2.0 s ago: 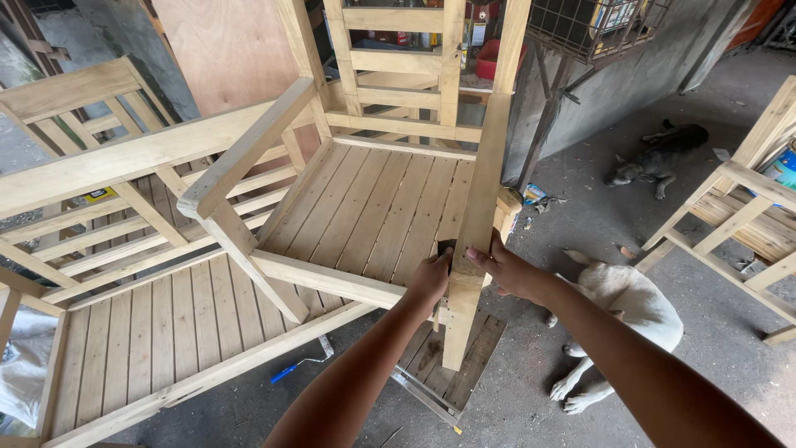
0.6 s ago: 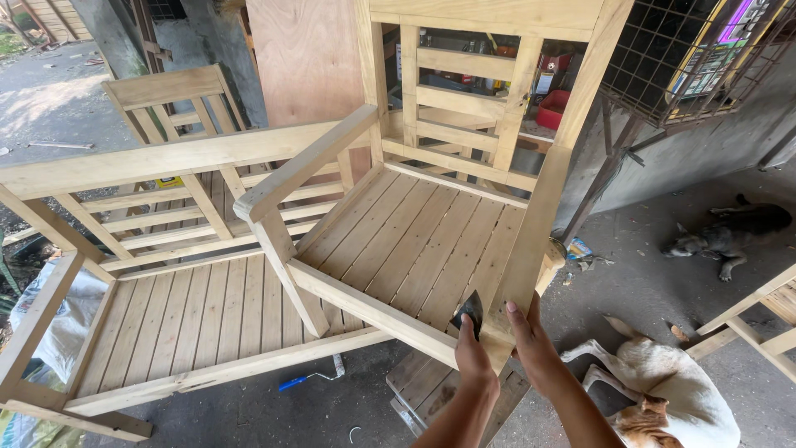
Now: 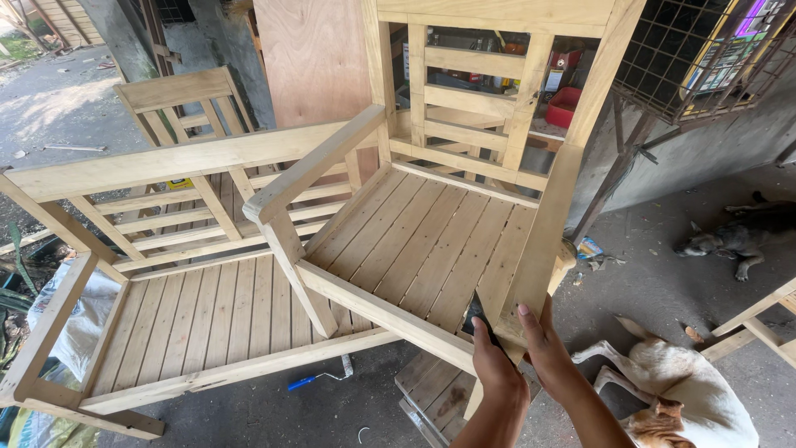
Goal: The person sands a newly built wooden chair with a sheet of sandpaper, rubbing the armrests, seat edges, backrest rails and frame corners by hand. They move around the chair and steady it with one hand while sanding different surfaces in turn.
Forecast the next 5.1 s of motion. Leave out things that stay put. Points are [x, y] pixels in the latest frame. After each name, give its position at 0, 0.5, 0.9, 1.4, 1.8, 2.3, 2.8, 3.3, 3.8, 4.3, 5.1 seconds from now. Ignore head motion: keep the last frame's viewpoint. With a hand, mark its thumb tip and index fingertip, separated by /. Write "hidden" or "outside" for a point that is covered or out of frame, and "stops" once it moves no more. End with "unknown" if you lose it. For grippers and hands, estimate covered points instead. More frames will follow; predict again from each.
dark folded sandpaper sheet: [476, 319] [515, 336] [567, 336] [597, 323] [607, 271] [582, 332] [615, 262] [647, 288] [654, 234] [640, 221] [626, 240]
left hand: [471, 325]/[490, 312] [512, 336]/[529, 330] [572, 346]/[582, 345] [598, 328]/[606, 314] [612, 276]/[607, 259] [610, 322]/[617, 297] [649, 245]/[644, 220] [661, 287]/[672, 262] [664, 236]/[651, 210] [651, 220]/[635, 232] [631, 238]/[627, 256]
right hand: [525, 305]/[529, 290] [557, 326]/[564, 310] [586, 333]/[582, 317] [624, 327]/[608, 307] [622, 319]/[613, 299] [598, 286]/[589, 269] [618, 240]/[614, 230] [643, 275]/[659, 259] [637, 303]/[651, 278] [632, 302]/[650, 276] [617, 301]/[635, 273]

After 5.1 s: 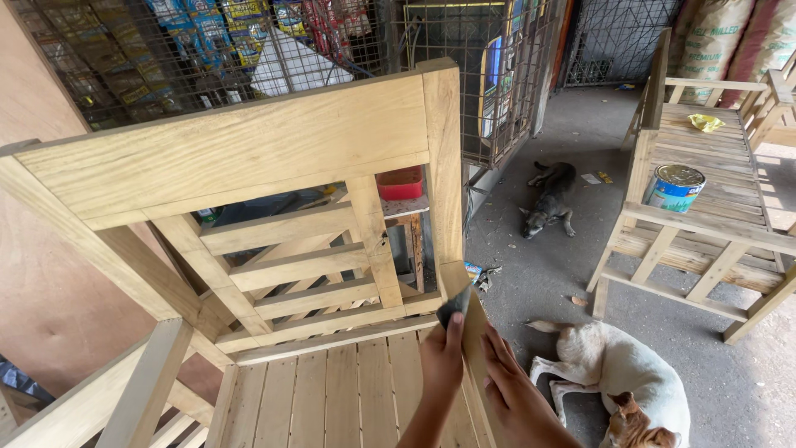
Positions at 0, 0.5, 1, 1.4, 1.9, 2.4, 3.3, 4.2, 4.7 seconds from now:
dark folded sandpaper sheet: [455, 306] [452, 329] [442, 276] [461, 351] [443, 326] [427, 279] [439, 344] [439, 339] outside
left hand: [457, 305]/[466, 320] [458, 337]/[466, 330] [446, 272]/[452, 302] [465, 356]/[482, 356] [450, 328]/[475, 344] [432, 282]/[457, 306] [449, 353]/[475, 365] [448, 348]/[475, 354] [467, 446]/[487, 442]
right hand: [485, 380]/[483, 335] [490, 380]/[487, 334] [496, 384]/[497, 337] [499, 391]/[496, 341] [499, 390]/[496, 341] [498, 395]/[494, 344] [482, 394]/[481, 351] [492, 405]/[487, 357] [488, 385]/[483, 347]

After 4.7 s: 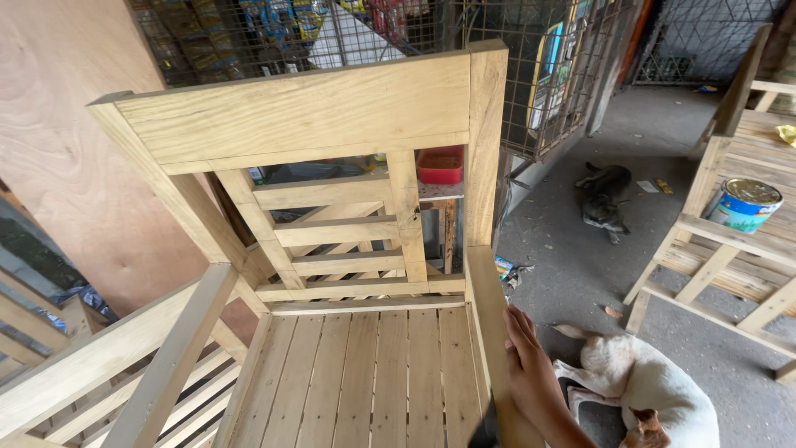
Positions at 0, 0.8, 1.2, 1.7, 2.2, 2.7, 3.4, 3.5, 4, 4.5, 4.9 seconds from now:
dark folded sandpaper sheet: [485, 429] [480, 427] [447, 343] [451, 354] [473, 423] [475, 444] outside outside outside outside outside
left hand: [484, 391]/[502, 393] [485, 428]/[474, 399] [460, 353]/[476, 376] [459, 376]/[454, 358] outside/[457, 413] outside/[459, 439] outside outside outside outside outside
right hand: [509, 341]/[508, 308] [505, 376]/[501, 340] [500, 407]/[500, 365] [484, 414]/[485, 372] [486, 421]/[473, 378] [482, 432]/[451, 427] [469, 438]/[442, 438] [462, 443]/[442, 437] [467, 419]/[439, 420] [475, 425]/[450, 421] [510, 410]/[471, 409]

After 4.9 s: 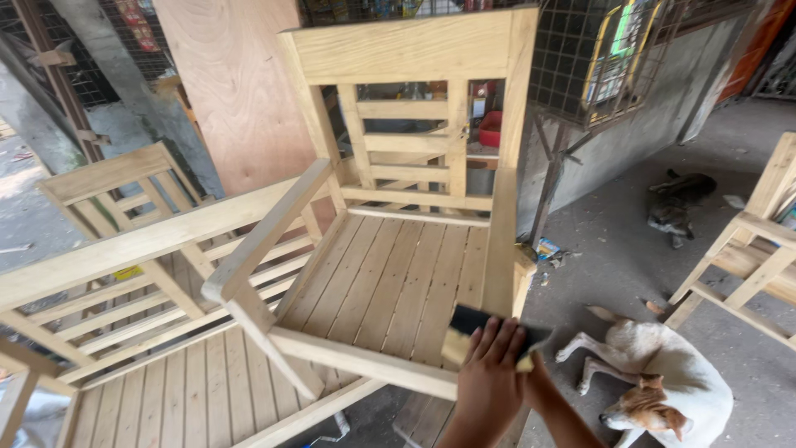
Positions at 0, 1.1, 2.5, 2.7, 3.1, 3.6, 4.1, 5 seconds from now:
dark folded sandpaper sheet: [494, 336] [485, 339] [469, 346] [467, 335] [470, 333] [450, 349] [432, 363] [396, 367]
left hand: [519, 374]/[517, 334] [510, 372]/[510, 333] [504, 353]/[500, 319] [506, 350]/[500, 314] [499, 350]/[498, 314] [453, 353]/[440, 332] [444, 363]/[419, 351] [409, 366]/[397, 354]
right hand: [523, 322]/[493, 321] [512, 305]/[485, 311] [514, 312]/[495, 319] [515, 316]/[498, 325] [515, 314]/[492, 320] [498, 320]/[497, 288] [469, 348]/[422, 310] [441, 335]/[394, 314]

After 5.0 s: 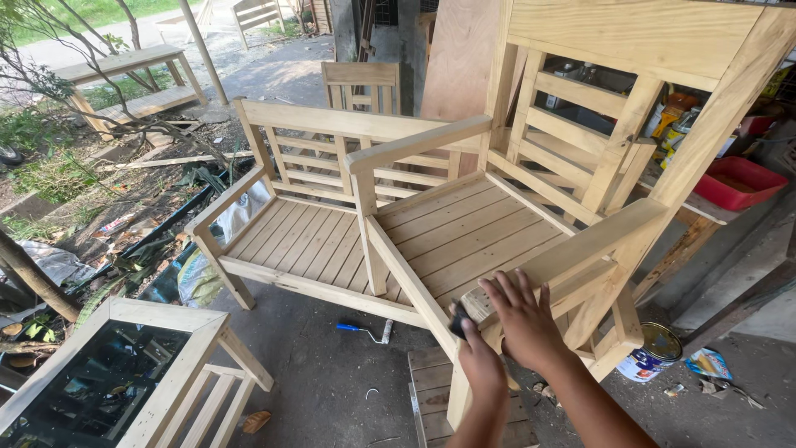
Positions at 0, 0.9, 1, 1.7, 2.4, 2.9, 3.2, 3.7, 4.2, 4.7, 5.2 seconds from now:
dark folded sandpaper sheet: [459, 320] [446, 310] [452, 317] [453, 315] [452, 319] [438, 310] [443, 314] [440, 285] [439, 285] [440, 291] [441, 300]
left hand: [468, 325]/[468, 313] [450, 309]/[464, 310] [451, 308]/[460, 303] [452, 304]/[447, 291] [451, 313]/[462, 311] [438, 309]/[460, 305] [433, 305]/[452, 301] [437, 279]/[457, 292] [437, 288]/[453, 305] [443, 284]/[451, 306] [442, 300]/[455, 323]
right hand: [515, 328]/[485, 279] [502, 324]/[474, 276] stops

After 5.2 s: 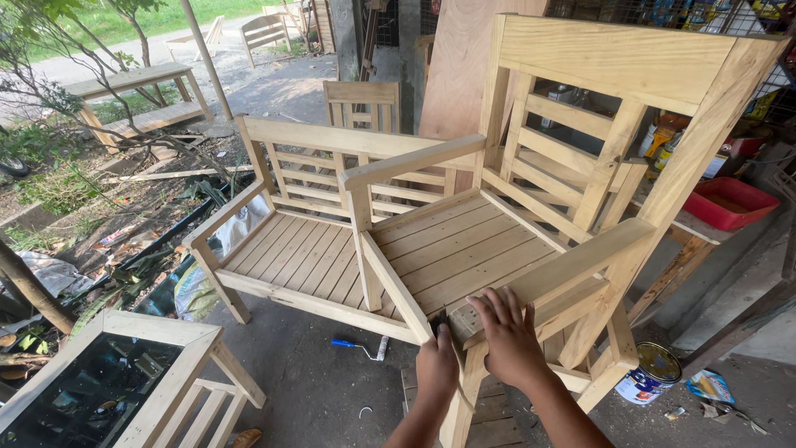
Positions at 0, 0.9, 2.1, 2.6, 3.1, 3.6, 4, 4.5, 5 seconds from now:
dark folded sandpaper sheet: [440, 324] [457, 303] [474, 305] [463, 302] [455, 300] [460, 304] [450, 309] [461, 306] [451, 304]
left hand: [442, 323]/[454, 347] [460, 320]/[453, 298] [471, 323]/[465, 293] [465, 325]/[459, 298] [459, 319]/[463, 315] [461, 311]/[457, 296] [453, 306]/[452, 307] [463, 309]/[456, 296] [458, 316]/[463, 324]

